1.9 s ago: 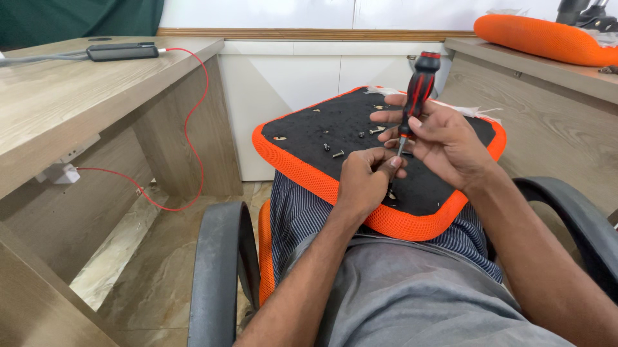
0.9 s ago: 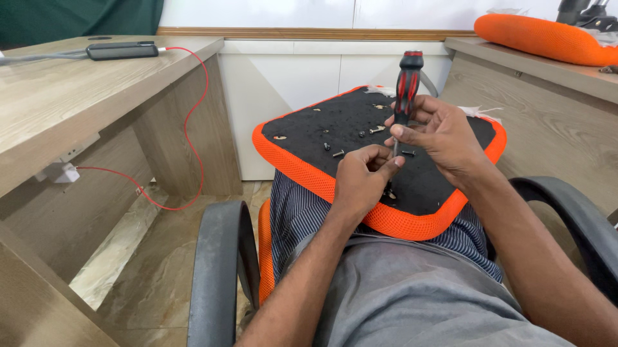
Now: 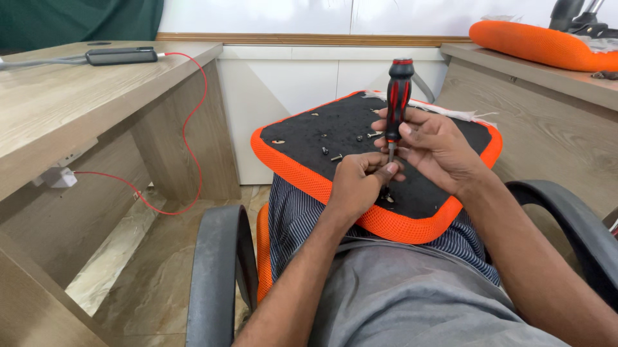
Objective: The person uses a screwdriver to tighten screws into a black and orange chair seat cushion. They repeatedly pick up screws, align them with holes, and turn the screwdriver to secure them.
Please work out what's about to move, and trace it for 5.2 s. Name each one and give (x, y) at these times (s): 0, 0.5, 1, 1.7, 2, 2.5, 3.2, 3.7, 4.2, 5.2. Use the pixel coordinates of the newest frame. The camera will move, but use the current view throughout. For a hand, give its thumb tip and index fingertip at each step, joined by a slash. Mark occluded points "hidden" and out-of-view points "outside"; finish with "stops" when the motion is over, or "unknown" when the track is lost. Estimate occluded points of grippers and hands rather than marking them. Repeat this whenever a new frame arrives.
red and black screwdriver: (394, 120) (394, 118) (401, 117) (393, 119) (405, 118) (396, 118) (402, 119) (414, 122) (400, 118) (402, 119)
left hand: (396, 165)/(401, 165) (394, 162)/(396, 159) (395, 167)/(392, 164) (397, 172)/(396, 169) (400, 171)/(393, 165) (391, 172)/(392, 166) (396, 171)/(396, 172) (400, 172)/(390, 174) (395, 171)/(388, 171) (398, 170)/(396, 172)

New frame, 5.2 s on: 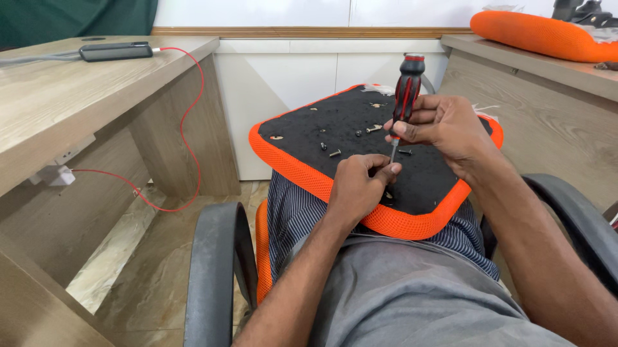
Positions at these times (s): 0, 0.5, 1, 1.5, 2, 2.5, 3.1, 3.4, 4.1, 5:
red and black screwdriver: (402, 115) (408, 119) (399, 117) (399, 117) (401, 118) (404, 118) (400, 116) (428, 104) (460, 114) (455, 134)
left hand: (397, 166)/(395, 168) (394, 169)/(399, 168) (393, 167)/(397, 171) (392, 167)/(397, 170) (393, 167)/(396, 172) (393, 170)/(397, 174) (392, 168)/(400, 171) (397, 169)/(400, 170) (359, 157)/(359, 157) (376, 144)/(366, 133)
right hand: (399, 128)/(397, 115) (409, 119)/(400, 106) (410, 110)/(387, 102) (403, 111)/(391, 107) (406, 111)/(390, 106) (417, 105)/(390, 101) (397, 110)/(386, 112) (435, 90)/(418, 89) (448, 109)/(466, 107) (446, 129)/(458, 128)

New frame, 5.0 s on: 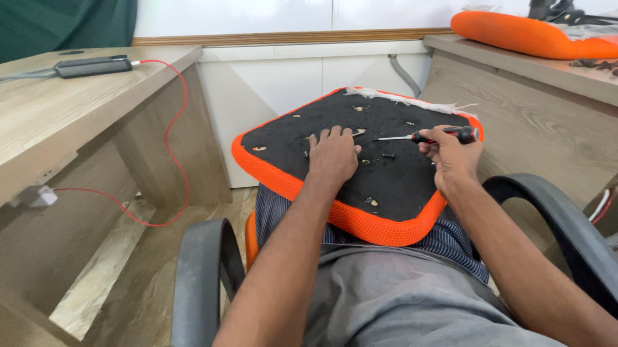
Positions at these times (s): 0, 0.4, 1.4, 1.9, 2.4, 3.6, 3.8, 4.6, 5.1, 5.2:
red and black screwdriver: (435, 136) (433, 136) (424, 137) (414, 136) (410, 124) (421, 131) (427, 131) (424, 126) (411, 115) (398, 113)
black and orange seat cushion: (360, 157) (360, 157) (354, 159) (353, 154) (345, 147) (354, 152) (362, 154) (357, 160) stops
silver screw: (358, 134) (338, 130) (286, 120) (282, 151) (282, 135) (253, 156) (255, 164) (258, 176) (279, 175) (280, 180)
left hand: (358, 149)/(347, 138) (360, 144)/(365, 139) (278, 123)/(281, 121) (272, 141)/(273, 143) (269, 124)/(266, 137) (243, 143)/(237, 155) (244, 148)/(233, 160) (255, 154)/(241, 165) (282, 162)/(280, 157) (280, 169)/(280, 160)
right hand: (425, 131)/(437, 129) (426, 131)/(434, 130) (419, 147)/(430, 132) (410, 144)/(417, 133) (410, 140)/(413, 124) (428, 143)/(431, 136) (437, 146)/(438, 136) (433, 142)/(438, 128) (417, 123)/(426, 116) (405, 121)/(413, 113)

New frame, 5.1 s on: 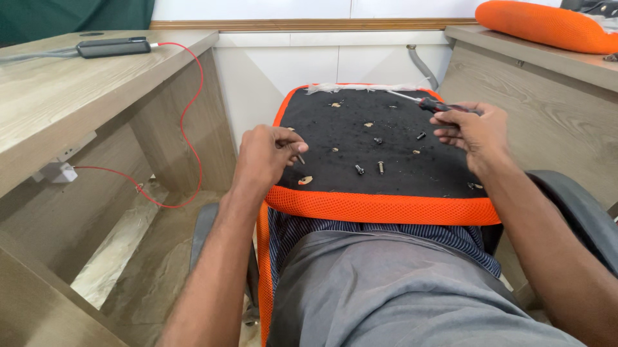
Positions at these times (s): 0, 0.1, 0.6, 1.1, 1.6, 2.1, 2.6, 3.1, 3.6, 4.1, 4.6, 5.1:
red and black screwdriver: (435, 106) (422, 103) (377, 125) (376, 127) stops
silver screw: (300, 158) (301, 163) (302, 175) (304, 167) stops
left hand: (303, 147)/(301, 142) (300, 154)/(301, 145) (299, 160)/(305, 155) (299, 169)/(311, 153) (304, 172)/(298, 156) (303, 172)/(301, 165) (308, 168)/(303, 165) (309, 166)/(302, 166) (308, 165)/(299, 168) (309, 166)/(301, 169) stops
right hand: (441, 113)/(450, 108) (429, 111)/(438, 103) (384, 116)/(386, 117) (382, 118)/(384, 122) stops

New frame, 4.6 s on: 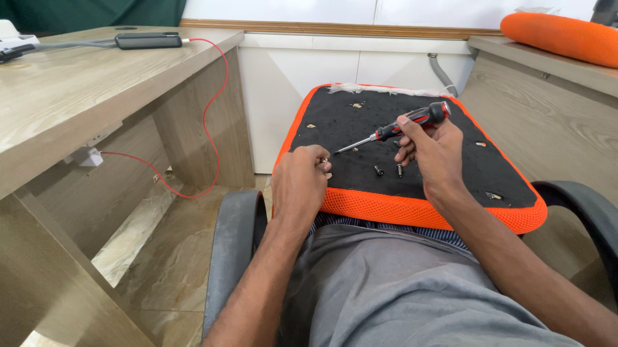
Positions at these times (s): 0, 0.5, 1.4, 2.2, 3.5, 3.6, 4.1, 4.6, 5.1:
red and black screwdriver: (395, 128) (395, 129) (415, 91) (358, 86) (329, 84) (331, 84) (341, 83) stops
left hand: (324, 162)/(327, 159) (328, 161)/(326, 163) (329, 161)/(322, 155) (336, 148)/(327, 146) (324, 143)/(328, 140) (326, 142)/(327, 140) (329, 140)/(331, 144) (337, 140)/(327, 142) (336, 140)/(329, 141)
right hand: (403, 120)/(404, 123) (404, 121)/(404, 125) (426, 76)/(427, 88) (343, 63)/(362, 69) (329, 116)/(321, 107) (330, 116)/(323, 107) (331, 117)/(325, 110) (332, 122)/(332, 118) (332, 124)/(331, 119)

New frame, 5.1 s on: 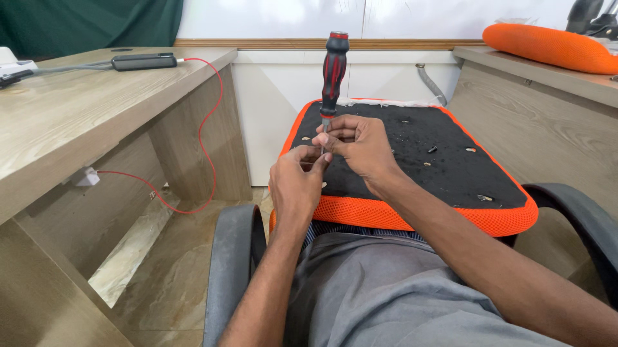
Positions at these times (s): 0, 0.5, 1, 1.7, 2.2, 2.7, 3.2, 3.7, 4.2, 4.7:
red and black screwdriver: (329, 99) (316, 100) (319, 102) (330, 102) (326, 102) (337, 106) (325, 104) (315, 105) (322, 106) (330, 106)

